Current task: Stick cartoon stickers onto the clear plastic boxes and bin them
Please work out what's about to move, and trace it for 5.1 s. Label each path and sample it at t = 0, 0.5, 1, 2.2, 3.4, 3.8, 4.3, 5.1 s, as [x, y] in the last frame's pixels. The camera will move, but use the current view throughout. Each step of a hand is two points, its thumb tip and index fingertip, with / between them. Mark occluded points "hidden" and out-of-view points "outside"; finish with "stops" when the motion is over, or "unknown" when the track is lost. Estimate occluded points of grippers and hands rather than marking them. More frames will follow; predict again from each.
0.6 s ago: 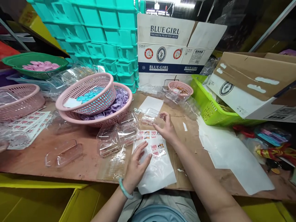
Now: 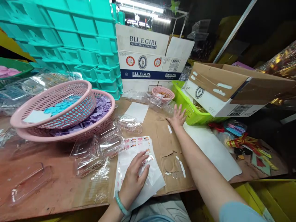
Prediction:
clear plastic box: hidden hidden hidden [158, 134] [158, 134] [158, 134] [158, 134] [157, 149]
stack of clear plastic boxes: [170, 109] [169, 130] [179, 128] stops
nearly empty white sticker sheet: [139, 173] [139, 173] [139, 173] [135, 192] [140, 189] [142, 180] stops
cartoon sticker: hidden hidden hidden [145, 176] [147, 170] [176, 162] [155, 166] [177, 135]
left hand: [147, 166]/[150, 157] [163, 144]/[148, 122] [158, 137]/[159, 132] [130, 192]/[136, 183] [137, 189]/[137, 184] [125, 181]/[113, 169] [150, 168]/[153, 167] [157, 169]/[150, 156]
right hand: [169, 117]/[177, 105] [172, 141]/[176, 125] [157, 129]/[160, 116] outside [147, 172]/[145, 172] [170, 156]/[169, 151] [158, 167]/[155, 162] [166, 149]/[175, 135]

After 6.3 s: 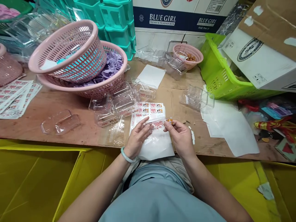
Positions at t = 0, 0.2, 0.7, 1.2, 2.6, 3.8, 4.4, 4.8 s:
clear plastic box: [156, 125] [156, 124] [156, 125] [156, 125] [122, 98] [119, 92] stops
nearly empty white sticker sheet: [155, 139] [155, 139] [155, 139] [155, 139] [155, 139] [155, 141] [158, 137] [163, 135]
cartoon sticker: [164, 123] [163, 124] [160, 125] [160, 124] [122, 100] hidden hidden hidden
cartoon sticker: [155, 121] [155, 121] [155, 121] [155, 121] [155, 121] hidden hidden [168, 123]
left hand: [149, 125]/[149, 117] [149, 126]/[149, 118] [148, 124]/[149, 118] [148, 124]/[149, 118] [123, 108]/[117, 92] [152, 135]/[151, 134] [156, 130]/[157, 128] [157, 126]/[158, 126]
right hand: [165, 122]/[165, 127] [164, 125]/[164, 129] [163, 124]/[163, 128] [163, 124]/[163, 129] [122, 106]/[119, 83] [157, 138]/[160, 125] [163, 133]/[163, 123] [175, 123]/[171, 119]

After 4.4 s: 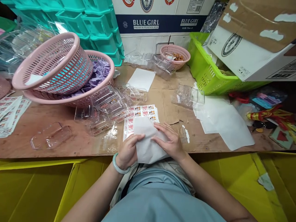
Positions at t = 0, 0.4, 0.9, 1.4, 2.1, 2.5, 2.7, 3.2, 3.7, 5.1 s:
clear plastic box: hidden hidden hidden hidden hidden hidden hidden [187, 91] [167, 90] [145, 129]
nearly empty white sticker sheet: [149, 140] [155, 137] [156, 140] [156, 139] [157, 138] [151, 131] stops
cartoon sticker: hidden [162, 123] hidden hidden [162, 122] [161, 122] [161, 122] [194, 103] [211, 98] [154, 126]
left hand: [146, 134]/[148, 131] [147, 129]/[149, 129] [150, 128]/[153, 125] [151, 131]/[155, 125] [153, 133]/[156, 126] [141, 131]/[128, 116] [157, 127]/[159, 124] [187, 94]/[183, 86] [174, 99]/[169, 84] [139, 132]/[142, 123]
right hand: [154, 136]/[153, 125] [165, 124]/[162, 120] [160, 126]/[157, 123] [162, 125]/[160, 124] [164, 120]/[163, 121] [192, 113]/[192, 107] [161, 127]/[156, 121] [201, 110]/[197, 109] [188, 111]/[205, 100] [153, 125]/[153, 129]

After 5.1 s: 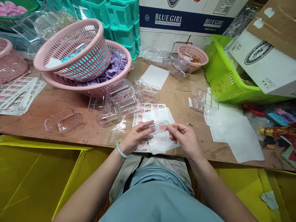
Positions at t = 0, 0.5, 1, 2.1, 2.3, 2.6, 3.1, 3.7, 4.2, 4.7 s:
clear plastic box: [158, 128] [159, 129] [159, 129] [159, 129] [159, 129] [159, 130] [153, 117] [159, 75] stops
nearly empty white sticker sheet: [160, 129] [160, 129] [160, 129] [160, 129] [160, 129] [160, 129] [160, 129] [160, 129] [251, 133] [237, 127]
cartoon sticker: [170, 127] [165, 131] [165, 131] [159, 131] [160, 130] [159, 132] [159, 103] [160, 73] stops
left hand: [152, 130]/[154, 121] [153, 132]/[154, 122] [153, 133]/[154, 123] [159, 133]/[156, 124] [158, 133]/[155, 124] [158, 136]/[156, 125] [149, 126]/[153, 114] [144, 130]/[142, 121] [205, 140]/[203, 128] [188, 134]/[191, 124]
right hand: [168, 125]/[166, 130] [162, 129]/[162, 134] [160, 129]/[160, 134] [162, 129]/[165, 136] [172, 124]/[175, 129] [165, 127]/[165, 121] [164, 125]/[165, 110] [157, 109]/[161, 91] [259, 161]/[281, 151] [230, 126]/[232, 118]

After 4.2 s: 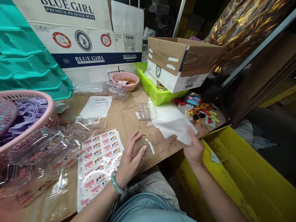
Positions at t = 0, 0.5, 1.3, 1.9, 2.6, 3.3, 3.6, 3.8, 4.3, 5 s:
stack of clear plastic boxes: [146, 112] [146, 112] [146, 112] [146, 112] [146, 112] [146, 112] [146, 112] [146, 112] [145, 110] [120, 104]
nearly empty white sticker sheet: [172, 123] [173, 119] [168, 118] stops
full cartoon sticker sheet: [99, 166] [99, 166] [99, 166] [101, 166] [105, 159] [106, 163] stops
cartoon sticker: hidden hidden hidden hidden [101, 183] [124, 153] [109, 162] [129, 144] [160, 117] [133, 117]
left hand: [145, 147]/[143, 137] [135, 148]/[134, 138] [72, 210]/[77, 201] [90, 207]/[93, 211] [103, 185]/[108, 187] [90, 201]/[91, 207] [103, 168]/[115, 163] [125, 147]/[130, 147] [144, 115]/[142, 99] unknown
right hand: [184, 140]/[186, 128] [170, 121]/[169, 114] [94, 194]/[88, 194] [102, 205]/[93, 204] [107, 181]/[104, 186] [128, 144]/[127, 146] [115, 165]/[105, 162] [128, 151]/[131, 136] [153, 125]/[161, 113] [132, 135]/[137, 117]

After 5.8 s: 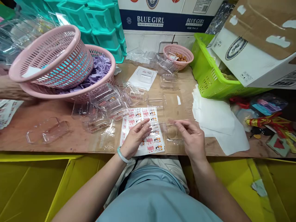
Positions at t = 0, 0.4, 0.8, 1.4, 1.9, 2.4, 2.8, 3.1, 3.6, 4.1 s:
clear plastic box: [155, 129] [152, 131] [150, 130] [149, 131] [151, 131] [155, 129] [137, 136] [100, 136] [103, 135] [103, 135]
cartoon sticker: [170, 123] [156, 131] [153, 130] [152, 130] [153, 131] [158, 130] [138, 138] [102, 137] stops
left hand: [149, 125]/[150, 119] [148, 123]/[150, 119] [146, 123]/[150, 119] [146, 123]/[150, 119] [153, 130]/[150, 119] [152, 130]/[149, 120] [134, 143]/[132, 131] [104, 142]/[97, 131] [130, 156]/[134, 158] [135, 151]/[139, 151]
right hand: [176, 124]/[175, 122] [158, 131]/[157, 131] [154, 129]/[155, 130] [153, 128]/[154, 129] [155, 129]/[154, 130] [156, 128]/[166, 117] [148, 131]/[146, 122] [138, 145]/[137, 128] [142, 159]/[135, 152] [136, 150]/[130, 145]

